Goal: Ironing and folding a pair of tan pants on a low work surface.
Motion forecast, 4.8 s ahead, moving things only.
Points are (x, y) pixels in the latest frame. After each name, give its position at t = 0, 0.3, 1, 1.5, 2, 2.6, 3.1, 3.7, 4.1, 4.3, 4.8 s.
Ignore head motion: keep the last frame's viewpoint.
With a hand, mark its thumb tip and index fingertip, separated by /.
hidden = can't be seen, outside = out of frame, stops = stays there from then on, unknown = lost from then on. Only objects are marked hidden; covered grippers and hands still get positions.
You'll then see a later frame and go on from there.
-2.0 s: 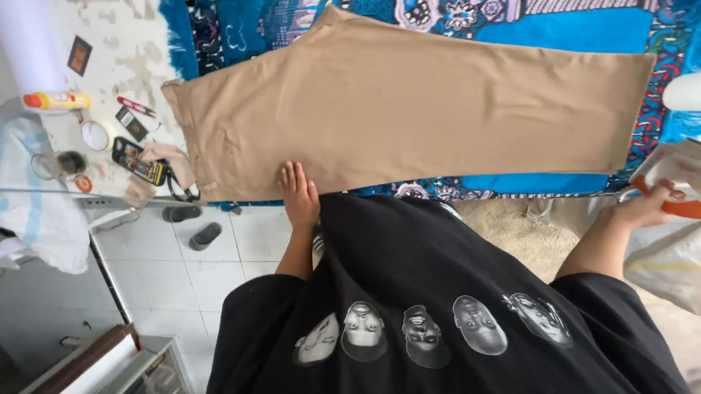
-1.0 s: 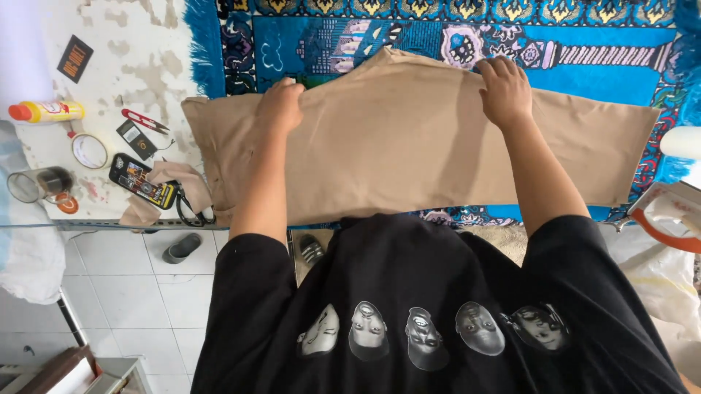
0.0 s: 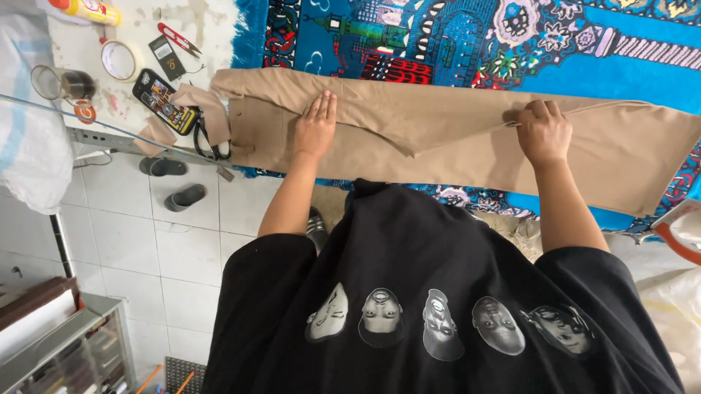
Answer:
left hand: (327, 115)/(333, 94) (324, 122)/(333, 100) (423, 163)/(437, 128) (429, 164)/(435, 136) (456, 123)/(451, 89) (455, 123)/(450, 88) (359, 97)/(354, 70) (262, 84)/(241, 71) (275, 72)/(264, 66) (267, 73)/(250, 77) (265, 52)/(252, 33)
right hand: (528, 115)/(522, 116) (518, 117)/(516, 125) (514, 139)/(514, 123) (563, 117)/(593, 99) (503, 96)/(521, 67) (658, 82)/(698, 75) (488, 93)/(505, 63) (487, 90)/(504, 61) (420, 100)/(417, 72) (365, 105)/(361, 80) (361, 122)/(364, 89)

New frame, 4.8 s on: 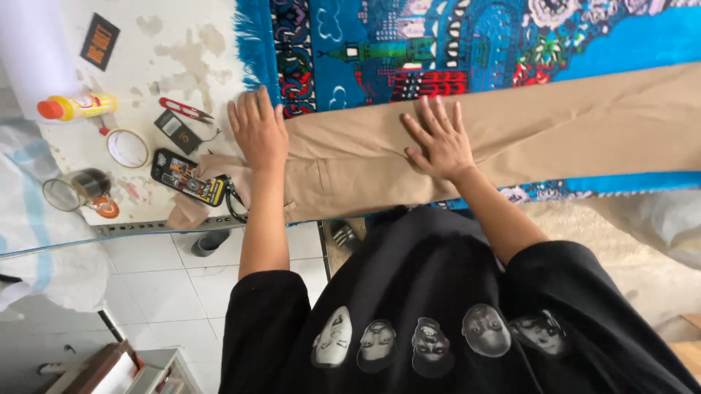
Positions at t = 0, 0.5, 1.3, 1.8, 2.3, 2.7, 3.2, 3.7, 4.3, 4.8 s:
white spray bottle: outside outside outside outside outside (657, 188) (577, 180) (585, 209) (538, 208) (436, 192)
left hand: (286, 107)/(268, 91) (397, 145)/(391, 116) (478, 172)/(476, 140) (468, 209)/(457, 188) (454, 207)/(447, 186) (453, 193)/(465, 167) (443, 203)/(455, 175) (446, 195)/(462, 169) (441, 199)/(462, 174) (390, 211)/(389, 182)
right hand: (404, 153)/(401, 118) (456, 128)/(462, 95) outside outside unknown

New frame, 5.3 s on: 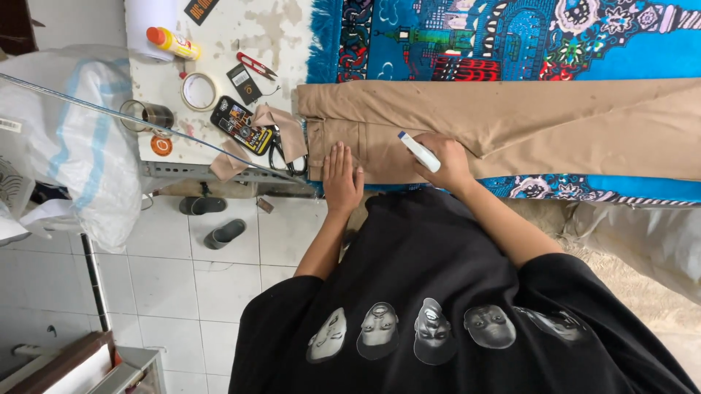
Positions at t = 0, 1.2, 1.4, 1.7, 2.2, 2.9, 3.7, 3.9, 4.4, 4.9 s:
white spray bottle: (422, 153) (537, 187) (610, 187) outside outside outside stops
white and orange iron: outside outside outside outside outside outside (574, 126) (522, 109) (511, 107) (510, 119)
left hand: (362, 168)/(349, 146) (492, 168)/(497, 134) (510, 172)/(516, 139) (509, 177)/(507, 146) (512, 176)/(504, 149) (499, 175)/(493, 152) (492, 181)/(495, 153) (493, 184)/(489, 159) (484, 143)/(474, 114) (481, 147)/(470, 117)
right hand: (412, 163)/(411, 144) (540, 183)/(547, 169) (627, 175)/(648, 160) outside outside outside (582, 131)/(582, 128) (519, 103)/(530, 102) (509, 104)/(524, 105) (512, 120)/(525, 113)

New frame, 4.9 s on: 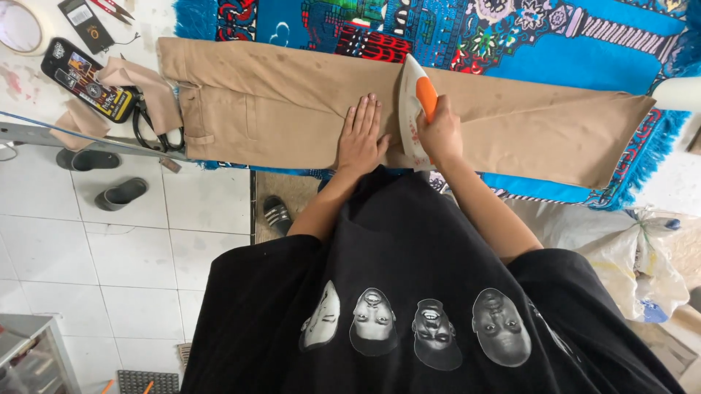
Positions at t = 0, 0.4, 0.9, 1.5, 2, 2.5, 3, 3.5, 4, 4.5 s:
white and orange iron: (417, 111) (419, 125) (414, 74) (415, 81) (416, 122) (425, 99) (433, 74) (458, 98) (442, 100) (505, 91)
right hand: (420, 111)/(435, 104) (424, 136)/(437, 122) (425, 86)/(431, 79) (417, 97)/(435, 78) (422, 137)/(435, 122) (437, 115)/(444, 102) (439, 89)/(452, 73) (465, 107)/(478, 92) (457, 112)/(458, 98) (521, 97)/(526, 89)

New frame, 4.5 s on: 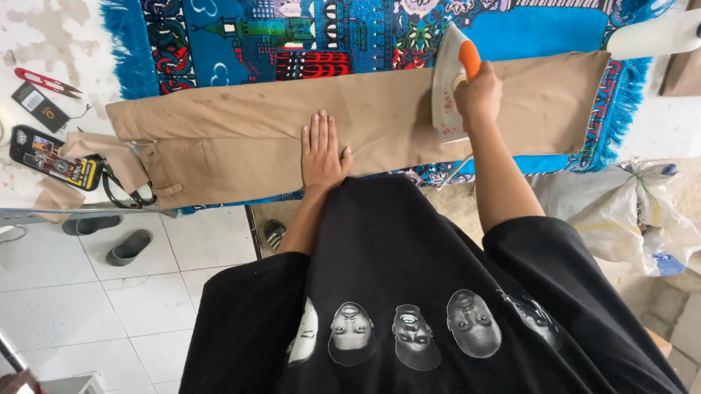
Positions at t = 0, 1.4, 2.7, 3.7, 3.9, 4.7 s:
white and orange iron: (456, 80) (565, 57) (388, 118) (550, 65) (502, 75) (507, 72)
left hand: (349, 149)/(332, 116) (356, 147)/(357, 126) (354, 155)/(341, 126) stops
right hand: (469, 84)/(473, 75) (575, 58)/(583, 48) (400, 134)/(407, 126) (559, 63)/(570, 60) (513, 74)/(510, 71) (521, 76)/(526, 69)

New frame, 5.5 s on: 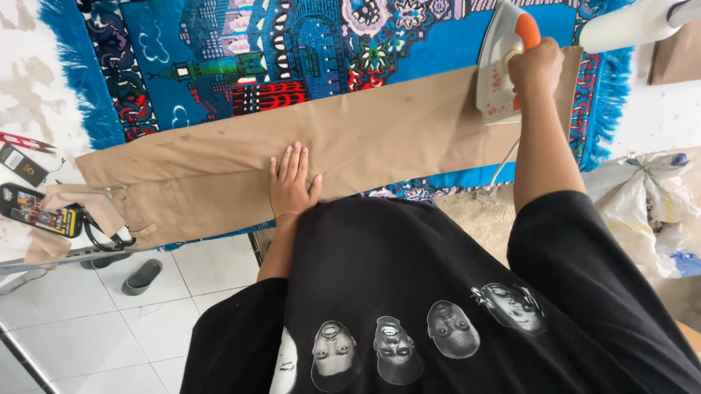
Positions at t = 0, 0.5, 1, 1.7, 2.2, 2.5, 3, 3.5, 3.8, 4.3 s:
white and orange iron: (507, 60) (476, 82) (467, 88) (413, 120) (470, 80) (418, 101) (407, 113) (417, 121) (430, 73) (417, 113)
right hand: (516, 61)/(530, 52) (490, 84)/(502, 74) (485, 94)/(488, 85) (424, 131)/(435, 121) (477, 84)/(484, 74) (433, 108)/(443, 96) (417, 122)/(429, 113) (423, 131)/(439, 121) (433, 75)/(451, 65) (426, 105)/(434, 101)

